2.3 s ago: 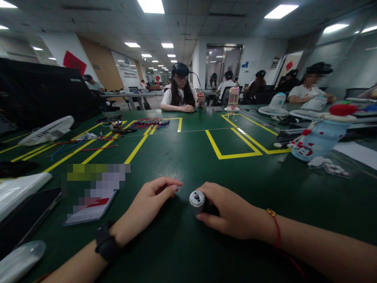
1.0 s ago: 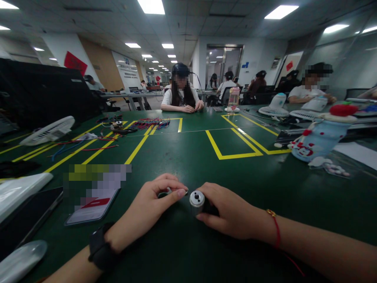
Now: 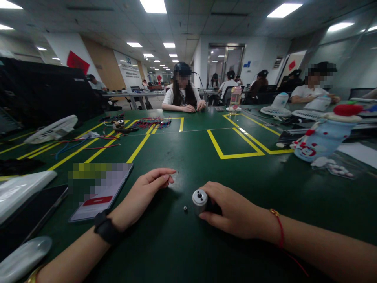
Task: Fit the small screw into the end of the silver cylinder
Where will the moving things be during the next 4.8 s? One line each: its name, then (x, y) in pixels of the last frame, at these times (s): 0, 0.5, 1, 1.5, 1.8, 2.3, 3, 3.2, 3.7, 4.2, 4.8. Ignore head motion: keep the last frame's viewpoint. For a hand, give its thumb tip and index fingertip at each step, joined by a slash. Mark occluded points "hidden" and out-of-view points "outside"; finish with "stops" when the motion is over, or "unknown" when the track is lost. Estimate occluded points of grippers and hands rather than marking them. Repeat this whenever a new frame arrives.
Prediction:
small metal screw: (186, 208) (186, 208) (187, 208) (197, 192) (199, 193) (198, 193) (198, 193) (198, 193) (196, 191) (189, 195) (187, 207)
left hand: (170, 175)/(175, 171) (176, 193)/(182, 192) (187, 210)/(188, 209) (193, 191)/(200, 189) (195, 193)/(204, 191) (183, 183)/(187, 185) (175, 176)/(180, 172) (185, 187)/(194, 182) (192, 190)/(200, 191) (187, 195)/(195, 195) (179, 184)/(188, 184)

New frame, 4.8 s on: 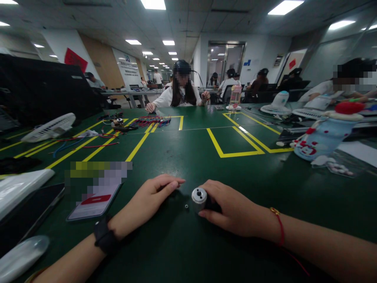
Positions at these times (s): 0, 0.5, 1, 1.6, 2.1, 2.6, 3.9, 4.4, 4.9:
small metal screw: (187, 206) (187, 206) (189, 207) (198, 190) (198, 192) (197, 192) (198, 190) (188, 193) (188, 208)
left hand: (179, 183)/(187, 183) (169, 171)/(175, 173) (189, 211)/(191, 210) (191, 190)/(203, 186) (191, 195)/(207, 187) (175, 182)/(183, 181) (196, 189)/(201, 192) (186, 192)/(189, 196) (188, 207)/(191, 211)

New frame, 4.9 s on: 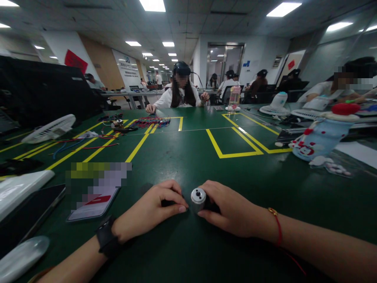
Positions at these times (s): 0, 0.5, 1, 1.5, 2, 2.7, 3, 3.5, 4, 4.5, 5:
small metal screw: (187, 208) (186, 211) (186, 211) (186, 211) (187, 202) (197, 192) stops
left hand: (186, 207)/(190, 211) (171, 174)/(176, 176) (171, 176)/(174, 172) (180, 209)/(186, 204) (186, 204)/(188, 205) (193, 193)/(202, 193) (192, 195)/(204, 190) (179, 188)/(186, 188) (174, 181)/(179, 180) (176, 184)/(181, 183) (194, 194)/(201, 193)

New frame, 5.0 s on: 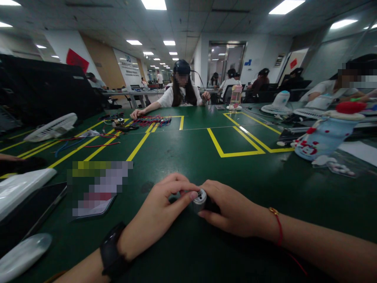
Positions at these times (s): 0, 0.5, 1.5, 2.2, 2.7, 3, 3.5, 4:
small metal screw: (199, 193) (196, 188) (188, 205) (186, 207) (186, 207) (186, 207) (189, 194) (198, 191)
left hand: (195, 192)/(202, 192) (192, 186)/(197, 189) (187, 201)/(191, 207) (171, 173)/(175, 172) (177, 195)/(187, 191) (183, 212)/(190, 206) (187, 195)/(192, 196) (193, 190)/(203, 188)

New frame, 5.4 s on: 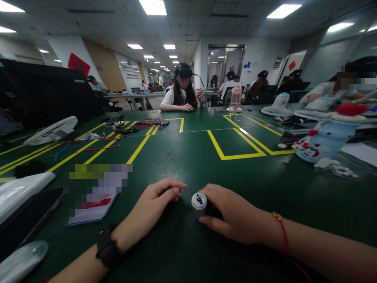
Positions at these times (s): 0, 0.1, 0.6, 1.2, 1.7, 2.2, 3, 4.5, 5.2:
small metal screw: (199, 197) (199, 197) (199, 197) (200, 197) (199, 195) (192, 191) (188, 212) (189, 211) (199, 195)
left hand: (179, 188)/(188, 187) (178, 185)/(184, 183) (181, 188)/(188, 187) (198, 196)/(204, 196) (195, 195)/(202, 195) (189, 193)/(195, 192) (187, 204)/(193, 202) (188, 212)/(190, 213) (194, 194)/(202, 195)

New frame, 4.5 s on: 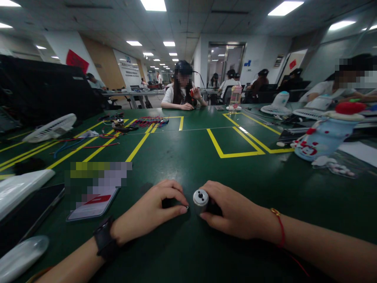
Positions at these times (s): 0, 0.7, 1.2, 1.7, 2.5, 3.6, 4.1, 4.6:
small metal screw: (187, 208) (198, 192) (198, 194) (197, 194) (199, 194) (197, 189) (189, 202) (187, 210)
left hand: (187, 208)/(189, 209) (192, 191)/(200, 192) (194, 194)/(204, 191) (187, 196)/(198, 195) (178, 184)/(183, 183) (194, 189)/(198, 191) (188, 202)/(192, 205) (187, 207)/(192, 209)

